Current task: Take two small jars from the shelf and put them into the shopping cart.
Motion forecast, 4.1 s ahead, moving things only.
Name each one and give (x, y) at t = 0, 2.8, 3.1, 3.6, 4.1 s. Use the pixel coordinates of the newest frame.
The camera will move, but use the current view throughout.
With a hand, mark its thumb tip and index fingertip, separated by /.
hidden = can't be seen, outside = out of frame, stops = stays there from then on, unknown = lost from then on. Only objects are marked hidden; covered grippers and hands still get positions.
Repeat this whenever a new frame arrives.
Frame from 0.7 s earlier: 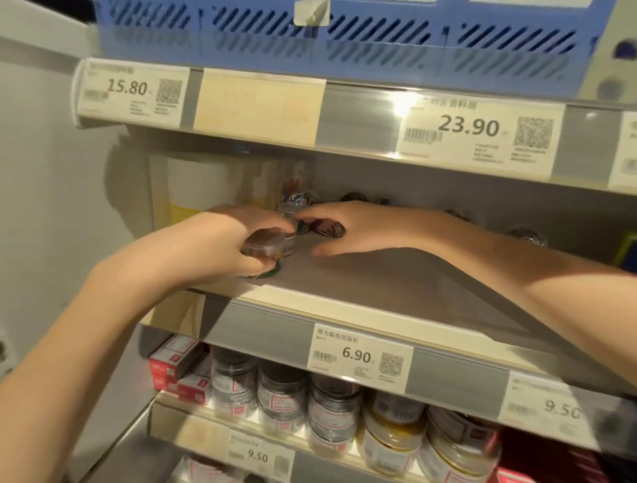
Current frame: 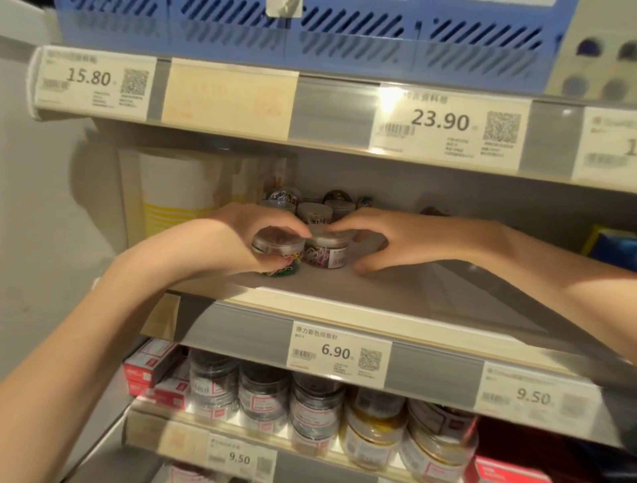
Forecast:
small jar of colored paper clips: (278, 252) (350, 258) stops
small jar of colored paper clips: (325, 248) (369, 226) stops
small jar of silver paper clips: (433, 213) (433, 213) (436, 221) (434, 222) (438, 242)
left hand: (292, 264)/(319, 236) (376, 256)/(397, 218) (383, 252)/(399, 211) (375, 256)/(395, 216) (373, 258)/(391, 223)
right hand: (349, 269)/(323, 226) (455, 241)/(447, 208) (441, 235)/(438, 197) (436, 228)/(434, 211) (433, 264)/(416, 224)

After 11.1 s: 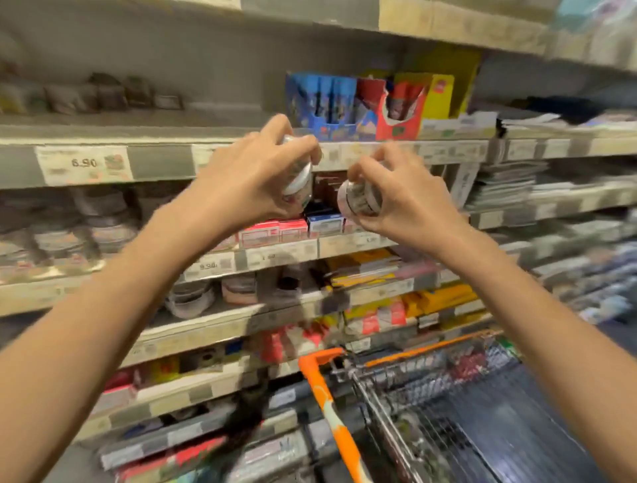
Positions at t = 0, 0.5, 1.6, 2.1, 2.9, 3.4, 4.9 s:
small jar of colored paper clips: (295, 197) (423, 294) (442, 436) (429, 448) (425, 451) (425, 451) hidden
small jar of colored paper clips: (295, 174) (425, 282) (443, 429) (431, 442) hidden hidden hidden
small jar of silver paper clips: (352, 199) (454, 312) (457, 461) (442, 470) (443, 474) (443, 474) hidden
small jar of silver paper clips: (368, 197) (464, 312) (463, 464) (450, 474) hidden hidden hidden
left hand: (299, 205)/(313, 157) (422, 310)/(438, 274) (438, 442)/(451, 426) (433, 465)/(434, 443) (432, 450)/(438, 436) (426, 407)/(446, 413) (281, 318)/(287, 287)
right hand: (349, 207)/(352, 176) (449, 324)/(456, 291) (449, 469)/(463, 450) (435, 474)/(449, 464) (452, 466)/(462, 457) (454, 443)/(467, 426) (312, 318)/(306, 280)

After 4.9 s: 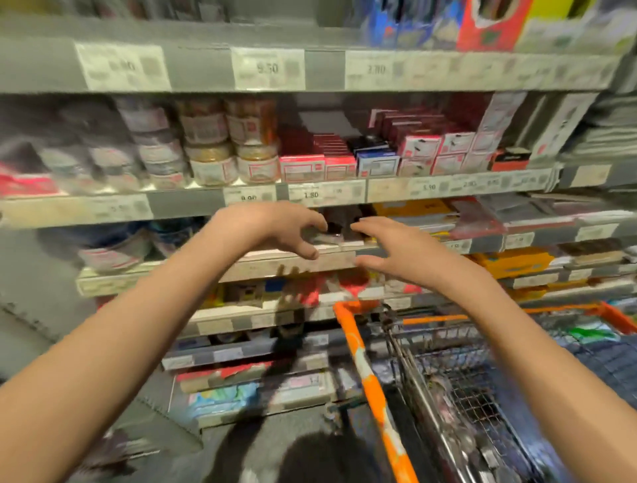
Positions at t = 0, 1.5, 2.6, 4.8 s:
small jar of colored paper clips: hidden hidden outside (217, 10)
left hand: (316, 256)/(325, 226) (105, 13)/outside (104, 28)/outside (143, 8)/outside
right hand: (348, 259)/(346, 219) (182, 1)/outside (163, 7)/outside (225, 21)/outside

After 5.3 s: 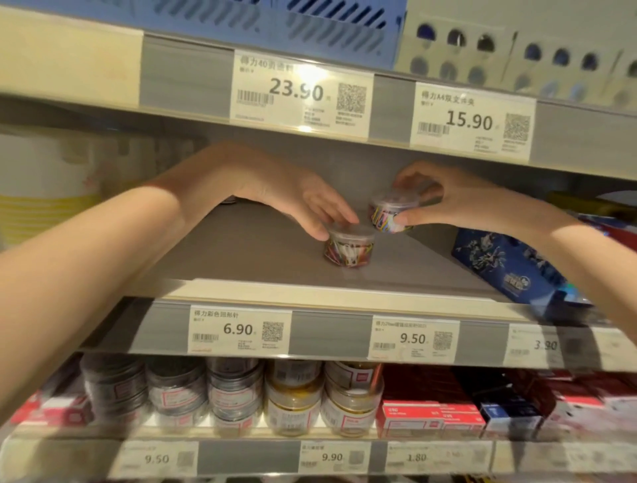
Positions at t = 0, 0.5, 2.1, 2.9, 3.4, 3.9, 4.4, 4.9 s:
small jar of colored paper clips: (327, 243) (353, 248) (403, 250) stops
small jar of colored paper clips: (393, 210) (369, 206) (412, 217) (405, 211) (405, 211) (405, 211) (405, 211) hidden
small jar of colored paper clips: (182, 204) (182, 204) (274, 227) (282, 233) stops
small jar of colored paper clips: hidden hidden hidden (190, 193) (187, 191) (199, 198) (209, 213) (258, 186)
right hand: (392, 220)/(389, 189) (370, 211)/(362, 184) (399, 252)/(386, 196) (377, 210)/(364, 166) (322, 236)/(307, 211) (321, 254)/(307, 229) (320, 259)/(302, 234) (326, 252)/(311, 229)

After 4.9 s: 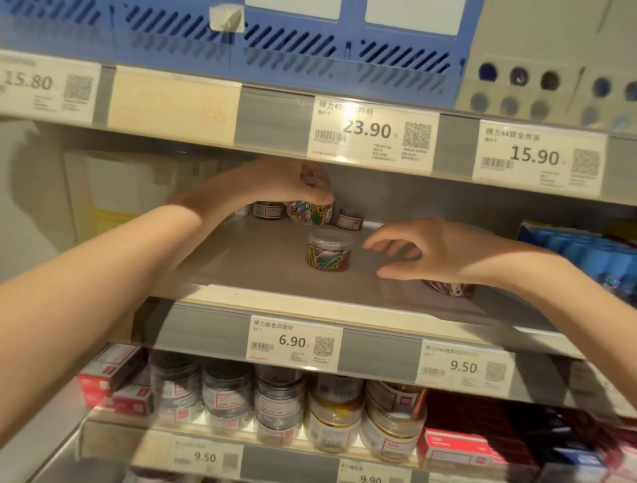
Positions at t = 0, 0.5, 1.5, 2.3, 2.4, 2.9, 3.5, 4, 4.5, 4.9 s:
small jar of colored paper clips: (451, 284) (451, 284) (452, 275) (401, 254) (396, 246) (417, 301) outside outside outside outside
small jar of colored paper clips: hidden hidden (454, 242) (424, 237) (421, 238) (484, 320) outside outside outside outside
small jar of colored paper clips: (328, 250) (328, 250) (327, 253) (323, 251) (326, 243) (312, 294) outside outside outside outside
small jar of colored paper clips: (311, 206) (332, 218) (336, 224) (325, 222) (321, 220) (282, 285) outside outside outside outside
left hand: (332, 204)/(331, 193) (340, 239)/(356, 200) (352, 245)/(371, 213) (335, 257)/(347, 218) (338, 255)/(348, 208) (328, 327)/(339, 225) outside outside outside outside
right hand: (373, 272)/(358, 249) (397, 249)/(378, 229) (441, 281)/(421, 246) (400, 269)/(404, 220) (396, 266)/(403, 211) (412, 324)/(431, 240) outside outside outside outside

